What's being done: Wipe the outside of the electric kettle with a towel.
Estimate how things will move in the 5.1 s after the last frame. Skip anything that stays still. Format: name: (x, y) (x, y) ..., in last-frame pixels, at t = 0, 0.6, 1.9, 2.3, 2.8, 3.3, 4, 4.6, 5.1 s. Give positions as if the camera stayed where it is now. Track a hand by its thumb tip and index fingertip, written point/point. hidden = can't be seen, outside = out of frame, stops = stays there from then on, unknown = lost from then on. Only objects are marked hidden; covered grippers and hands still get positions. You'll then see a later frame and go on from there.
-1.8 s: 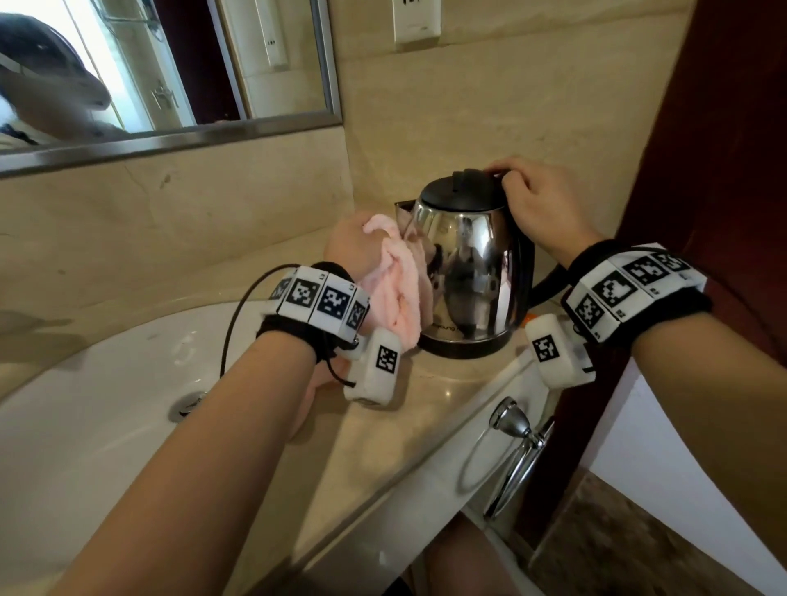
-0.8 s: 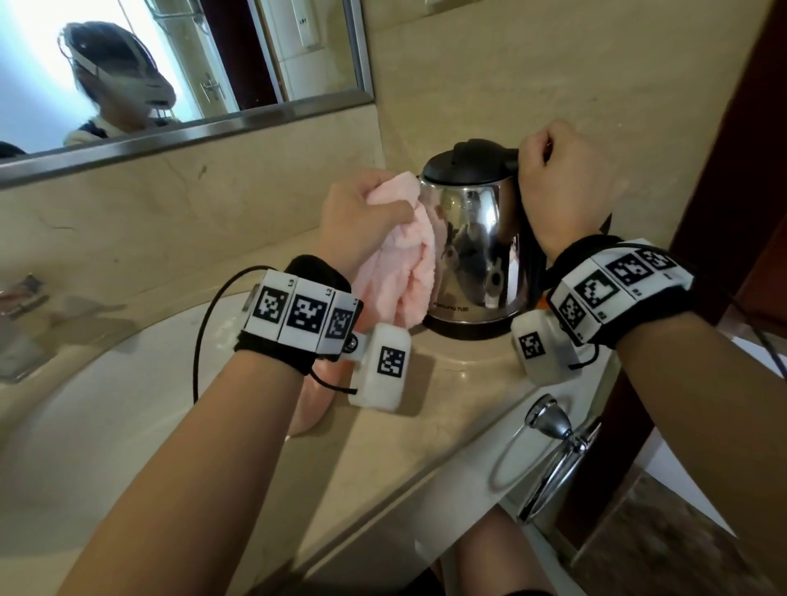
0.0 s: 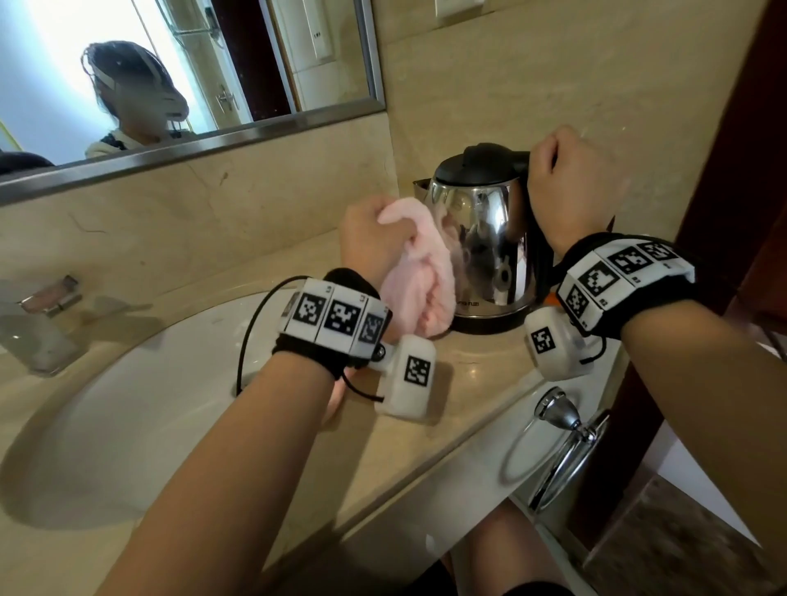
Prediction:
pink towel: (416, 276) (410, 283) (425, 313) (407, 257) (407, 269) (418, 305) (410, 265) (430, 319) (435, 339)
left hand: (408, 223)/(415, 219) (406, 242)/(411, 243) (423, 289)/(418, 284) (408, 217)/(410, 224) (409, 230)/(412, 231) (412, 280)/(404, 277) (413, 214)/(411, 223) (428, 288)/(421, 293) (440, 312)/(424, 307)
right hand: (553, 133)/(547, 157) (555, 133)/(555, 150) (553, 134)/(551, 152) (552, 133)/(550, 152) (551, 132)/(549, 148) (547, 131)/(547, 149) (546, 133)/(546, 150) (543, 132)/(543, 152) (531, 153)/(539, 152)

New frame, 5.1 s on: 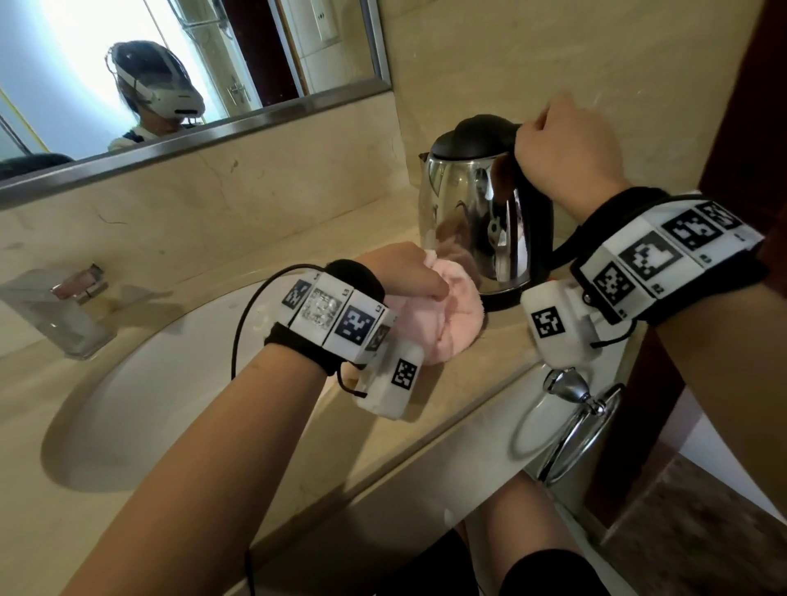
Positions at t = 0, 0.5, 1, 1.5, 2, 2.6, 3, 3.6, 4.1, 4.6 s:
steel electric kettle: (483, 213) (484, 213) (499, 215) (499, 215) (491, 224) (473, 237) (401, 259) (432, 245) (394, 254) (442, 248)
pink towel: (440, 315) (471, 341) (445, 313) (610, 279) (639, 256) (582, 264) (470, 295) (489, 306) (455, 318) (501, 326)
left hand: (444, 287)/(430, 283) (449, 331)/(469, 288) (435, 272)/(446, 248) (513, 195)/(522, 208) (553, 172)/(569, 210) (521, 213)/(519, 228) (411, 273)/(412, 251) (412, 266)/(410, 253) (404, 262)/(404, 258) (403, 264)/(400, 253)
right hand: (534, 119)/(543, 119) (530, 169)/(523, 129) (441, 304)/(455, 253) (673, 189)/(676, 172) (750, 144)/(731, 166) (627, 161)/(607, 171) (413, 212)/(427, 152) (525, 213)/(540, 174) (445, 212)/(444, 145) (533, 249)/(533, 243)

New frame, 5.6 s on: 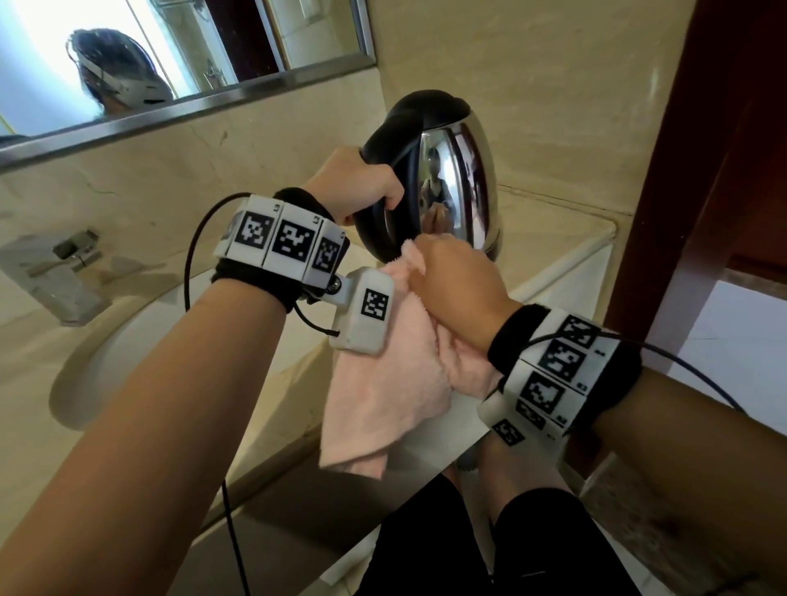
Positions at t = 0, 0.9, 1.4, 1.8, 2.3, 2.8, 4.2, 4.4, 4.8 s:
steel electric kettle: (435, 182) (423, 184) (429, 186) (429, 185) (414, 123) (455, 63) (509, 144) (515, 139) (526, 136)
pink towel: (396, 366) (492, 218) (500, 267) (501, 278) (500, 273) (484, 284) (509, 285) (513, 284) (521, 277)
left hand: (395, 203)/(396, 188) (369, 201)/(363, 179) (386, 171)/(379, 165) (377, 175)/(372, 162) (341, 124)/(330, 106) (365, 69)/(347, 47) (435, 139)/(436, 122) (454, 124)/(454, 112) (489, 120)/(483, 106)
right hand: (414, 262)/(413, 263) (523, 97)/(522, 90) (487, 199)/(515, 182) (485, 229)/(522, 182) (483, 219)/(525, 183) (489, 241)/(484, 221) (582, 139)/(562, 166) (576, 136)/(563, 161) (573, 148)/(558, 164)

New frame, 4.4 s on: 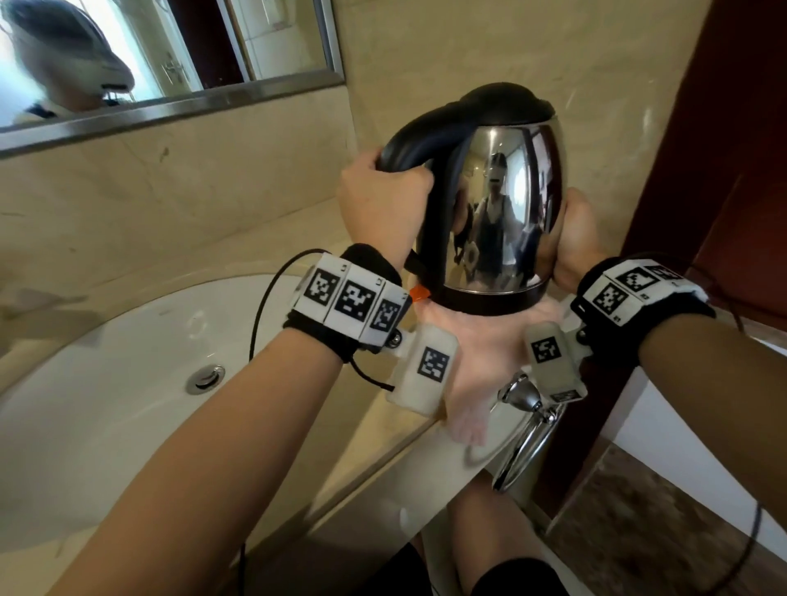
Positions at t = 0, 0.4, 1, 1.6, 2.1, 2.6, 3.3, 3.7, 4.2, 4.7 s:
steel electric kettle: (492, 200) (504, 200) (511, 202) (497, 206) (489, 206) (484, 212) (503, 231) (516, 231) (500, 233) (503, 221)
pink towel: (486, 350) (494, 339) (499, 341) (487, 353) (479, 349) (479, 353) (491, 384) (491, 384) (491, 384) (475, 355)
left hand: (424, 176)/(423, 166) (464, 178)/(458, 163) (497, 191)/(478, 167) (440, 192)/(440, 168) (405, 178)/(410, 153) (401, 201)/(401, 170) (473, 227)/(468, 216) (528, 276)/(503, 212) (410, 285)/(427, 251) (415, 299)/(424, 301)
right hand: (555, 190)/(542, 218) (551, 200)/(536, 218) (541, 247)/(544, 229) (534, 247)/(536, 239) (525, 246)/(520, 243) (543, 258)/(534, 250) (572, 183)/(568, 187) (462, 170)/(471, 194) (462, 188)/(498, 183) (569, 208)/(575, 200)

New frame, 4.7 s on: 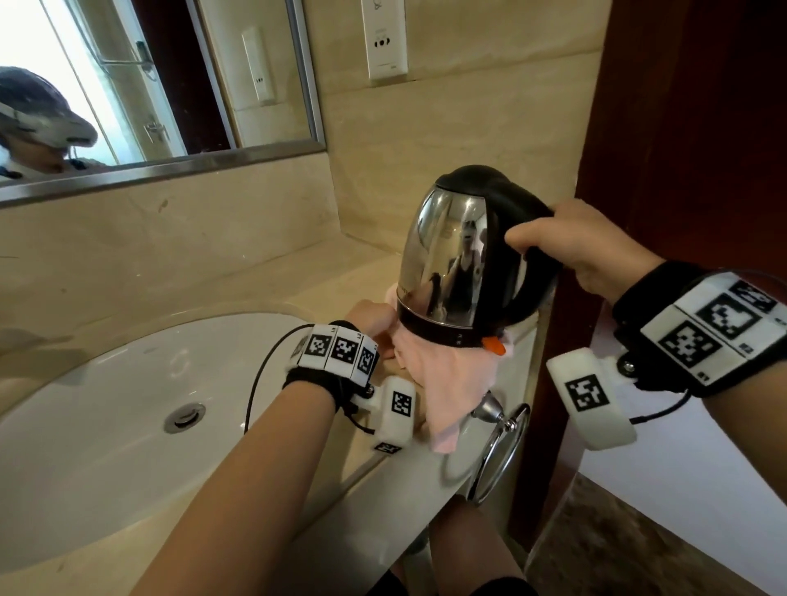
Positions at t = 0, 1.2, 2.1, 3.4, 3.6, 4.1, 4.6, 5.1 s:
steel electric kettle: (461, 258) (459, 246) (434, 222) (449, 243) (441, 249) (431, 253) (448, 236) (438, 250)
pink towel: (445, 369) (370, 275) (383, 319) (435, 366) (377, 335) (297, 275) (478, 314) (580, 299)
left hand: (393, 326)/(400, 326) (342, 175)/(362, 169) (354, 226)/(397, 250) (390, 345)/(378, 324) (330, 314)/(318, 302) (269, 249)/(265, 247) (458, 281)/(455, 271) (475, 244)/(459, 250)
right hand: (507, 248)/(512, 242) (538, 248)/(547, 231) (507, 218)/(505, 198) (487, 237)/(489, 227) (479, 241)/(479, 229) (450, 235)/(475, 216) (454, 296)/(457, 237) (593, 280)/(599, 236)

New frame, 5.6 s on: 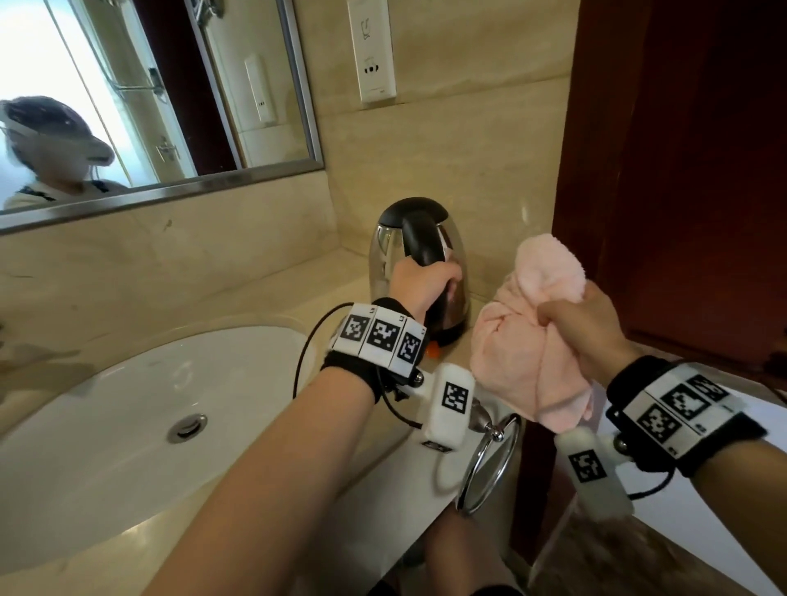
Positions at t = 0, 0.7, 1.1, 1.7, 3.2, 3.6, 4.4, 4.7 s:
steel electric kettle: (418, 270) (387, 285) (375, 287) (378, 285) (376, 288) (341, 257) (325, 249) (352, 281)
pink towel: (531, 334) (495, 335) (428, 303) (446, 314) (460, 331) (437, 340) (411, 334) (411, 334)
left hand: (462, 279)/(457, 283) (334, 286)/(332, 267) (319, 290)/(317, 275) (316, 296)/(313, 285) (317, 283)/(313, 274) (269, 252)/(263, 239) (253, 237)/(245, 227) (292, 265)/(292, 260)
right hand: (537, 313)/(553, 283) (496, 301)/(519, 279) (397, 293)/(404, 273) (434, 261)/(421, 262) (435, 306)/(428, 303) (412, 284)/(427, 280) (303, 220)/(281, 237) (303, 229)/(283, 256)

